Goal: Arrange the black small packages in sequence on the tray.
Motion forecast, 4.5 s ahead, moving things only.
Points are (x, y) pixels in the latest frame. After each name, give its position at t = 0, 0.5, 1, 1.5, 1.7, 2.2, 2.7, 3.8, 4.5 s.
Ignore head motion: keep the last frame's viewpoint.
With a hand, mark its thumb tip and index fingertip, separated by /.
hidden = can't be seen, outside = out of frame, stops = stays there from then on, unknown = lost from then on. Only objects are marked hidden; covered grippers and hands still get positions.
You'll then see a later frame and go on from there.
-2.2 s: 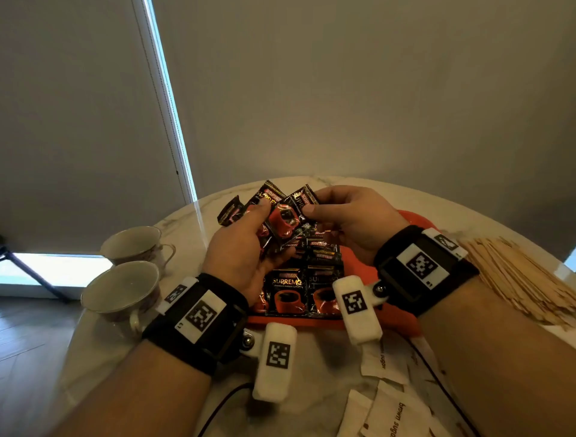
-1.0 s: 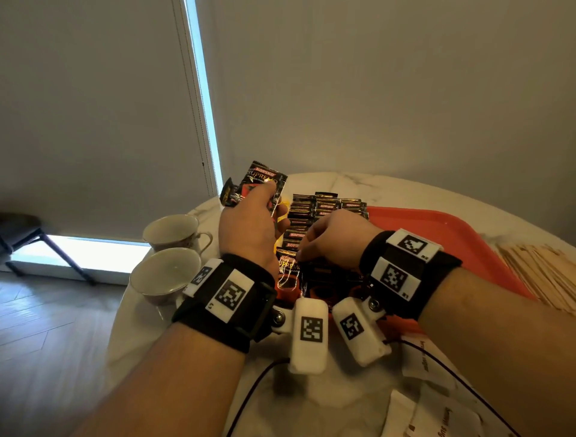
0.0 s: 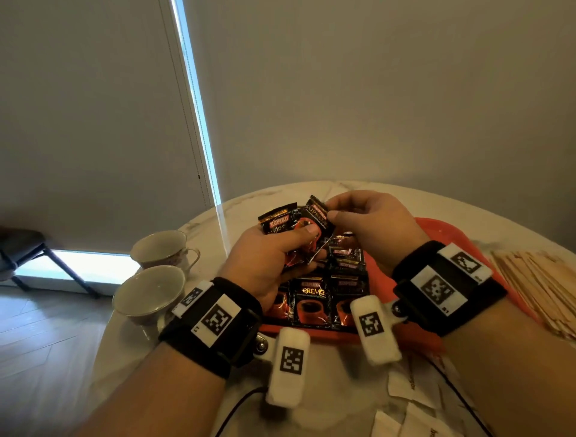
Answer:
black coffee sachet: (311, 225) (310, 280) (307, 293) (313, 300) stops
black coffee sachet: (279, 221) (260, 219) (269, 222) (282, 224) (299, 230) (313, 221) (353, 250) (352, 304) (352, 304)
left hand: (313, 227)/(309, 222) (270, 209)/(271, 211) (277, 211)/(276, 212) (293, 216)/(292, 215) (310, 228)/(310, 227) (317, 236)/(312, 230) (333, 250)/(320, 231) (311, 330)/(339, 291) (282, 326)/(298, 309)
right hand: (330, 215)/(326, 213) (326, 255)/(321, 253) (316, 262)/(312, 260) (318, 237)/(318, 243) (319, 207)/(315, 216) (331, 208)/(328, 211) (362, 240)/(369, 235) (376, 267)/(366, 277) (389, 182)/(384, 210)

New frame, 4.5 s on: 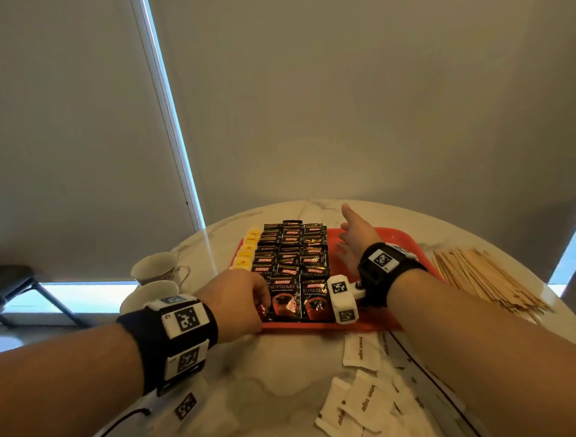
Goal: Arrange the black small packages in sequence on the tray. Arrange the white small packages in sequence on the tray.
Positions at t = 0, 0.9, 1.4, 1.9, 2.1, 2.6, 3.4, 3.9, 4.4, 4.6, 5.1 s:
pile of white sugar packets: (378, 392) (378, 392) (378, 392) (378, 392) (378, 392) (378, 392) (378, 392) (405, 381) (327, 384) (338, 385) (364, 397)
left hand: (259, 322)/(271, 306) (264, 318)/(275, 301) (264, 331)/(283, 294) (252, 330)/(281, 300) (252, 329)/(284, 307) (263, 321)/(282, 304) (332, 352)/(331, 303) outside/(446, 390) outside/(358, 393) outside/(370, 363) outside/(384, 381)
right hand: (341, 201)/(344, 223) (341, 198)/(341, 221) (339, 244)/(334, 261) (333, 253)/(325, 268) (335, 230)/(335, 249) (333, 212)/(336, 231) (414, 313)/(412, 302) (541, 409)/(465, 348) (421, 394)/(375, 350) (450, 372)/(423, 321) (448, 381)/(441, 361)

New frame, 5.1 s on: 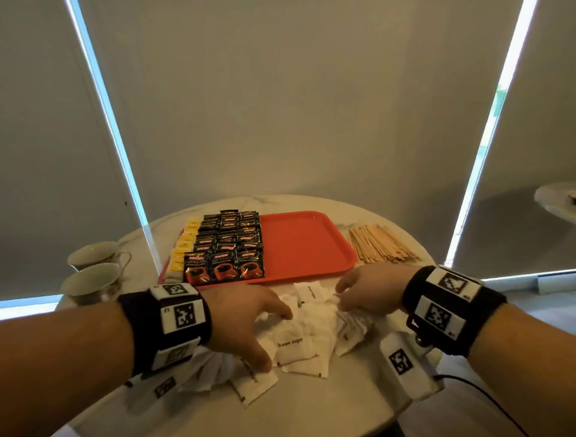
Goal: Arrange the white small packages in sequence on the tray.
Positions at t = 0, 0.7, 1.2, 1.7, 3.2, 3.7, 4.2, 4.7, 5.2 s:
pile of white sugar packets: (288, 338) (262, 351) (267, 349) stops
bunch of white sugar packets: hidden hidden hidden hidden (272, 287) (249, 255) (238, 222) (229, 225) (229, 224)
left hand: (277, 365)/(297, 314) (230, 358)/(253, 309) (232, 300)/(230, 285) (238, 315)/(231, 319) (285, 282)/(285, 260) (253, 270)/(263, 255) (246, 230)/(252, 217) (232, 209)/(236, 213) (245, 220)/(243, 213)
right hand: (338, 304)/(339, 296) (294, 305)/(276, 297) (291, 275)/(292, 271) (297, 316)/(296, 292) (268, 289)/(257, 271) (252, 259)/(241, 243) (234, 206)/(234, 211) (237, 218)/(235, 208) (238, 228)/(237, 223)

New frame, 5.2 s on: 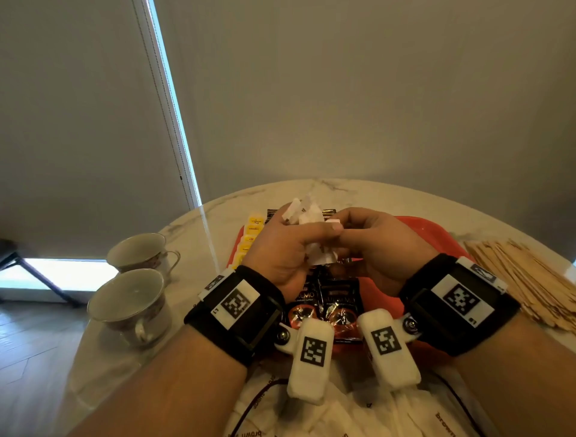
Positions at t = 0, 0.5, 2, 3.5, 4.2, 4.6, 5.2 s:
bunch of white sugar packets: (311, 230) (301, 229) (276, 217) (286, 216) (280, 210) (270, 207) (274, 204)
white sugar packet: hidden (340, 224) (359, 220) hidden hidden hidden hidden
white sugar packet: hidden hidden hidden hidden (315, 217) (319, 202) (317, 212)
left hand: (337, 228)/(330, 214) (328, 211)/(324, 212) (294, 215)/(290, 209) (297, 227)/(296, 205) (299, 222)/(290, 199) (289, 210)/(291, 202) (308, 218)/(295, 201)
right hand: (324, 238)/(323, 231) (337, 221)/(329, 217) (364, 224)/(370, 217) (326, 219)/(329, 225) (313, 215)/(313, 217) (324, 208)/(319, 205) (326, 195)/(326, 207)

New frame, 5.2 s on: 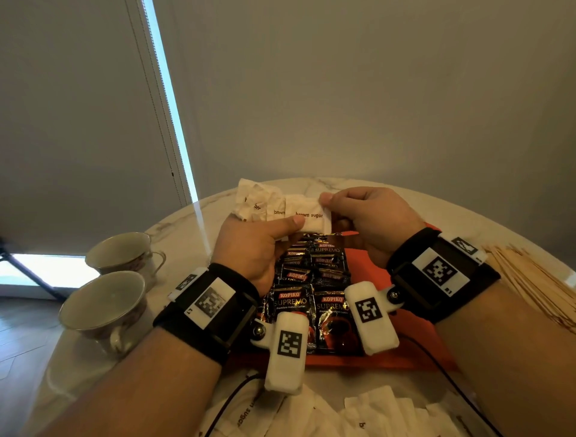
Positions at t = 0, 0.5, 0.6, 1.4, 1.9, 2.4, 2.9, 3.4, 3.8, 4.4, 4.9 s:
bunch of white sugar packets: (265, 205) (262, 208) (264, 207) (267, 212) (284, 220) (276, 219) (277, 219) (269, 216) (266, 214) (268, 213) (286, 224)
white sugar packet: (311, 214) (346, 191) (364, 197) (353, 222) stops
white sugar packet: hidden hidden hidden hidden hidden (315, 219) (318, 212) (357, 208) (357, 228) (352, 229) (352, 225)
left hand: (301, 220)/(288, 202) (289, 213)/(277, 205) (289, 216)/(278, 206) (294, 219)/(281, 207) (307, 224)/(300, 217) (307, 214)/(307, 216) (305, 213)/(303, 214) (294, 205)/(293, 211) (292, 206)/(292, 210) (293, 206)/(292, 209) (306, 227)/(307, 225)
right hand: (321, 196)/(321, 209) (354, 205)/(359, 198) (375, 212)/(376, 204) (366, 225)/(370, 224) (352, 218)/(346, 221) (322, 206)/(322, 214) (313, 207)/(313, 212) (362, 220)/(375, 211) (365, 233)/(369, 236) (363, 236)/(358, 235) (345, 208)/(340, 211)

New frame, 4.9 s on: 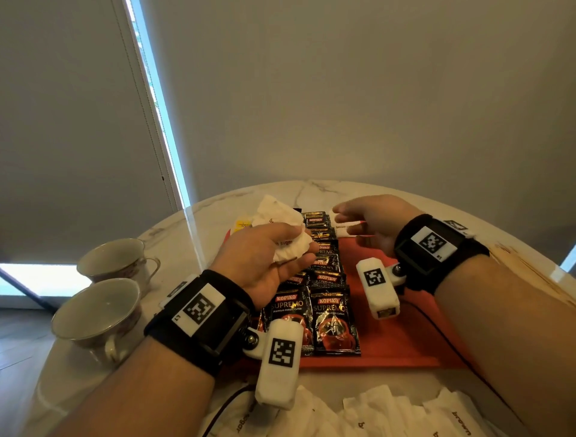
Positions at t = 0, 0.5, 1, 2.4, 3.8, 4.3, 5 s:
bunch of white sugar packets: (282, 227) (293, 232) (283, 228) (263, 227) (271, 231) (276, 228) (279, 231)
white sugar packet: hidden (309, 210) (310, 212) (319, 199) (349, 232) hidden hidden
white sugar packet: hidden hidden hidden hidden hidden (298, 243) (318, 227)
left hand: (302, 229)/(303, 228) (315, 228)/(317, 223) (301, 210)/(305, 215) (289, 209)/(291, 216) (287, 220)/(287, 219) (305, 214)/(306, 220) (306, 221)/(302, 222)
right hand: (339, 209)/(335, 213) (314, 212)/(317, 215) (310, 205)/(321, 210) (333, 206)/(336, 201) (356, 234)/(352, 238) (307, 229)/(304, 235) (315, 234)/(316, 231)

